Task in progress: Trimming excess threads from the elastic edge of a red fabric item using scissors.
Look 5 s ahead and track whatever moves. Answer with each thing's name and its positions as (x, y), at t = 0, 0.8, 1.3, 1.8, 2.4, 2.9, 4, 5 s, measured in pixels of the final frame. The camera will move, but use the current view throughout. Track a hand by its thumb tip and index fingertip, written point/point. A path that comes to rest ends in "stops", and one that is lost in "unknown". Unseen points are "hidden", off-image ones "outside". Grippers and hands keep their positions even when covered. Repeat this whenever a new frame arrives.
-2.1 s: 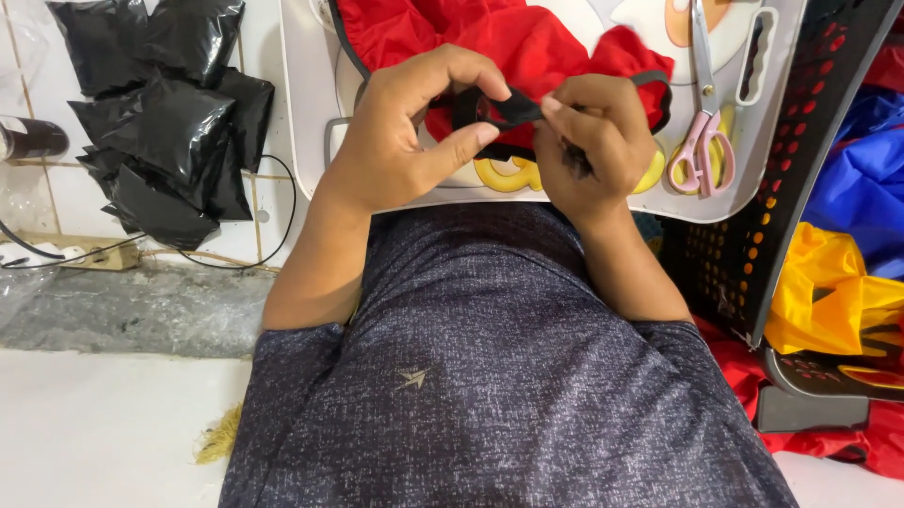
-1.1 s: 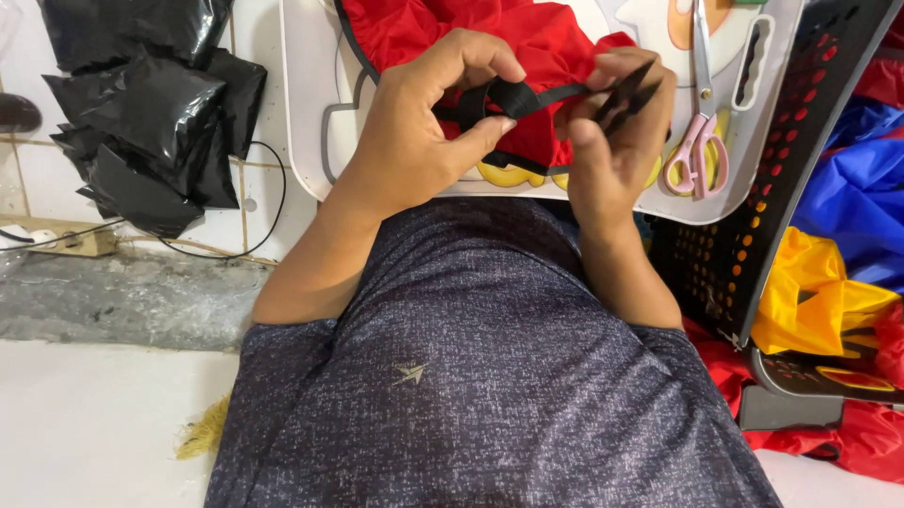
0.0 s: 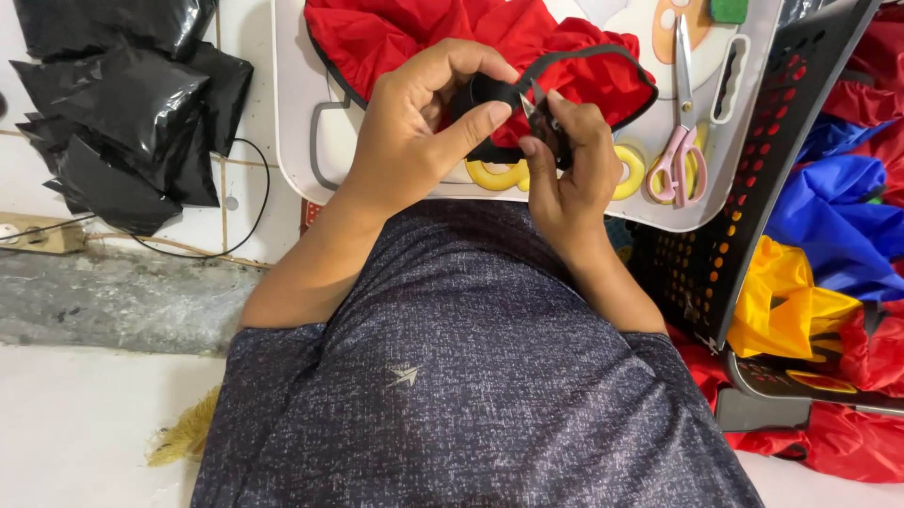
red fabric cover with black elastic trim: (487, 31) (478, 31) (472, 28) (470, 29) (458, 34) (457, 36) stops
black thread snips: (545, 127) (544, 124) (543, 115) (538, 113) (567, 125) (536, 131) (547, 125) (581, 116)
left hand: (505, 118)/(510, 81) (509, 106)/(500, 79) (514, 110)/(503, 90) (515, 110)/(493, 103) (513, 103)/(489, 98) (510, 101)/(491, 89) (516, 105)/(497, 93) (513, 104)/(500, 79)
right hand: (525, 132)/(554, 98) (528, 128)/(555, 101) (529, 124)/(556, 95) (525, 126)/(552, 92) (546, 132)/(579, 99) (523, 136)/(553, 108) (532, 132)/(565, 104) (572, 134)/(590, 89)

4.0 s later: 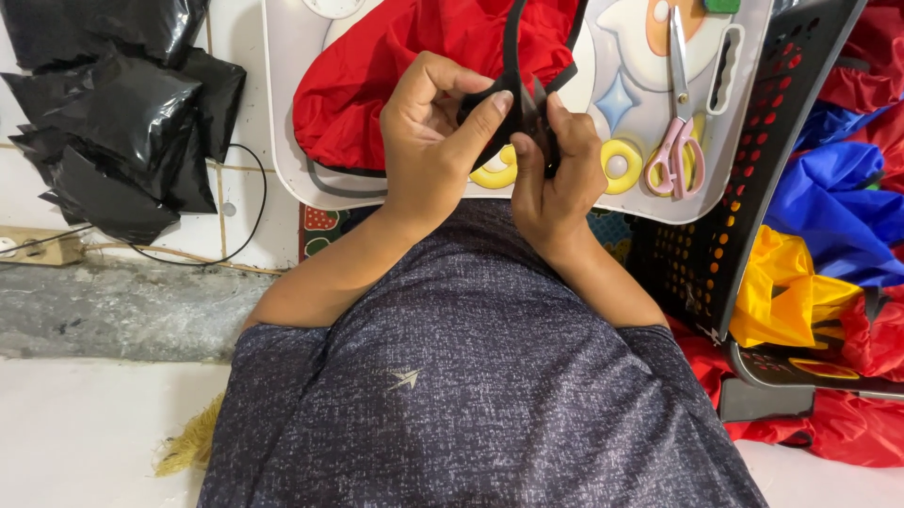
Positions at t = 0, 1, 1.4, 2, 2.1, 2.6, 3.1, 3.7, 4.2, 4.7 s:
red fabric cover with black elastic trim: (441, 40) (438, 39) (435, 39) (434, 48) (436, 46) (463, 33) (467, 34) (471, 50) (459, 47) (459, 49)
black thread snips: (538, 124) (571, 114) (544, 159) (634, 136) (646, 114) (608, 130) (589, 156) (604, 147) (573, 141) (555, 137)
left hand: (506, 105)/(487, 94) (503, 104)/(489, 80) (504, 101)/(495, 67) (500, 133)/(499, 99) (494, 127)/(495, 103) (506, 126)/(490, 125) (538, 141)/(512, 130) (530, 141)/(527, 118) (519, 129)/(526, 111) (511, 125)/(523, 115)
right hand: (523, 130)/(555, 102) (562, 132)/(580, 87) (478, 167)/(527, 136) (569, 129)/(607, 120) (585, 97)/(615, 96) (568, 84)/(583, 76) (534, 141)/(548, 122) (537, 139)/(556, 138) (537, 149)/(539, 131) (537, 141)/(561, 110)

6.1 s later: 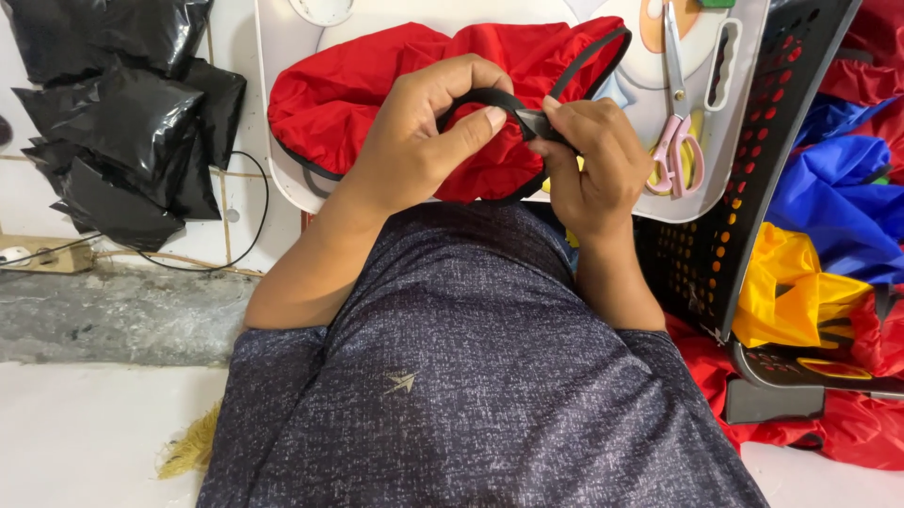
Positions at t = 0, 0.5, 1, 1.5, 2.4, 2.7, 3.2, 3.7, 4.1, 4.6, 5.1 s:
red fabric cover with black elastic trim: (445, 51) (444, 52) (456, 51) (460, 54) (453, 90) (447, 94) (479, 63) (492, 77) (496, 68) (497, 72) (502, 71)
black thread snips: (544, 127) (543, 127) (591, 145) (621, 140) (658, 125) (643, 135) (566, 186) (552, 213) (566, 181) (546, 172) (575, 159)
left hand: (496, 123)/(510, 110) (497, 126)/(508, 113) (508, 135)/(521, 114) (578, 205)/(607, 158) (705, 393)/(724, 397) (591, 276)/(592, 267) (525, 122)/(513, 100) (527, 118)/(527, 151) (497, 104)/(507, 104) (487, 109)/(471, 82) (434, 91)/(424, 89)
right hand: (528, 133)/(545, 106) (524, 133)/(544, 107) (547, 151)/(569, 117) (572, 136)/(595, 119) (607, 106)/(635, 98) (597, 117)/(621, 109) (572, 124)/(573, 148) (559, 148)/(567, 167) (561, 122)/(566, 143) (531, 122)/(548, 114) (587, 106)/(589, 127)

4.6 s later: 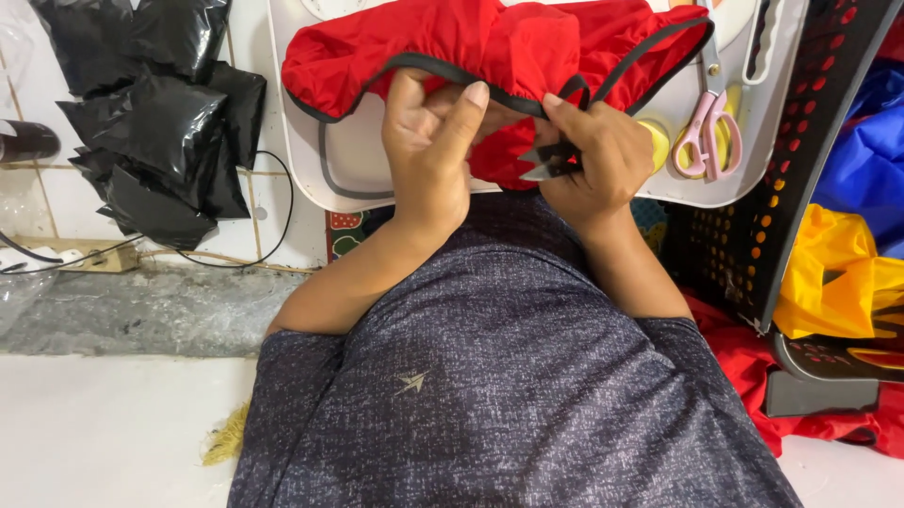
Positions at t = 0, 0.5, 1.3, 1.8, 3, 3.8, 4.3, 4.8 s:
red fabric cover with black elastic trim: (494, 59) (501, 59) (497, 56) (507, 73) (523, 104) (518, 105) (452, 58) (500, 44)
black thread snips: (552, 161) (584, 146) (553, 141) (605, 126) (841, 39) (703, 22) (807, 1) (696, 135)
left hand: (483, 99)/(466, 72) (427, 84)/(418, 83) (475, 106)/(473, 81) (477, 109)/(472, 83) (468, 91)/(464, 109) (418, 95)/(411, 108) (365, 147)/(350, 132) (361, 85)/(363, 106)
right hand: (536, 110)/(552, 100) (597, 89)/(599, 112) (554, 89)/(561, 83) (573, 109)/(571, 91) (811, 29)/outside (642, 25)/(653, 10) outside/(684, 10) (698, 44)/(683, 63)

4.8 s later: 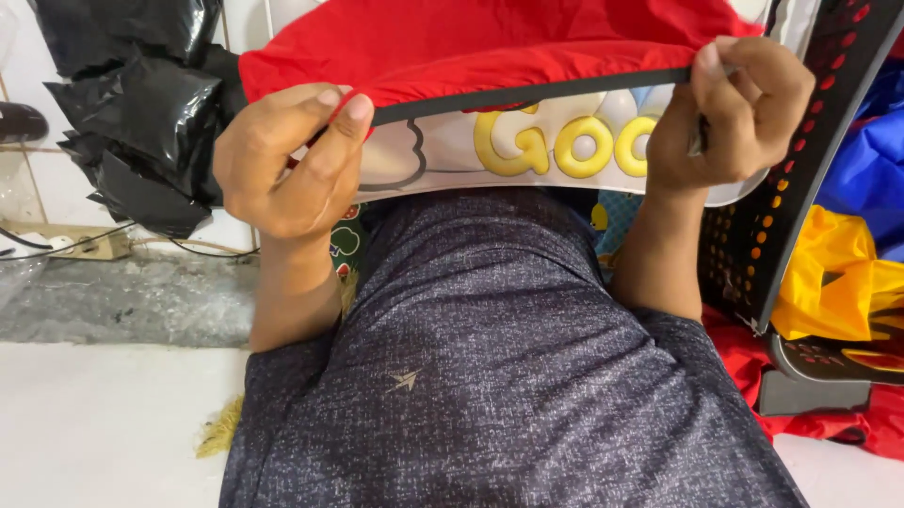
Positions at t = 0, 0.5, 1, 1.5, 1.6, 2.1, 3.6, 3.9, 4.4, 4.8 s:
red fabric cover with black elastic trim: (501, 42) (491, 49) (468, 67) (486, 62) (486, 61) (498, 56) (499, 80) (521, 85) (635, 21) (663, 9)
black thread snips: (701, 137) (702, 141) (669, 92) (567, 159) (586, 158) (652, 151) (672, 116) (676, 113) (712, 126) (757, 118)
left hand: (359, 82)/(361, 104) (369, 85)/(373, 95) (434, 106)/(438, 109) (454, 116)/(469, 109) (433, 101)/(438, 99) (386, 95)/(369, 142) (387, 103)/(388, 134) (443, 75)/(444, 86) (580, 42)/(589, 42) outside
right hand: (704, 44)/(688, 63) (655, 76)/(667, 84) (629, 51)/(631, 47) (520, 108)/(536, 106) (544, 99)/(559, 102) (667, 68)/(651, 92) (626, 80)/(627, 88) (617, 65)/(621, 65) (627, 73)/(671, 51) (747, 23)/(768, 46)

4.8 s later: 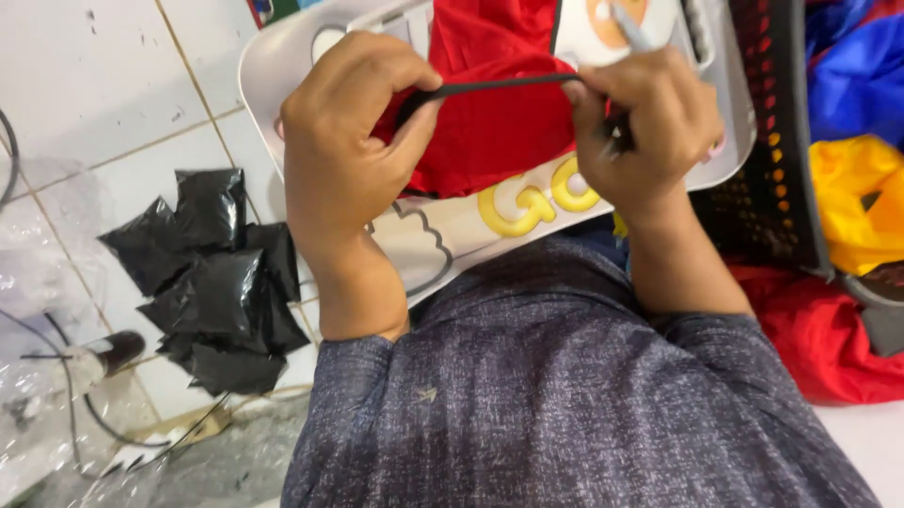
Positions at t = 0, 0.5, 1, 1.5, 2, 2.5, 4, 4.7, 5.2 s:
red fabric cover with black elastic trim: (497, 96) (506, 89) (514, 106) (517, 117) (514, 113) (522, 131) (546, 148) (542, 144) (501, 84)
black thread snips: (616, 133) (658, 174) (678, 208) (695, 103) (683, 91) (609, 129) (639, 135) (618, 166) (638, 96)
left hand: (436, 101)/(431, 89) (396, 83)/(392, 112) (381, 91)/(381, 115) (455, 99)/(446, 122) (460, 103)/(459, 126) (509, 162)/(507, 155) (535, 127)/(544, 117) (522, 151)/(534, 126) (436, 86)/(419, 111)
right hand: (573, 77)/(590, 86) (658, 105)/(672, 137) (667, 142)/(690, 158) (649, 89)/(652, 96) (632, 80)/(643, 84) (562, 129)/(564, 137) (590, 150)/(590, 145) (562, 149)/(577, 137) (609, 52)/(625, 75)

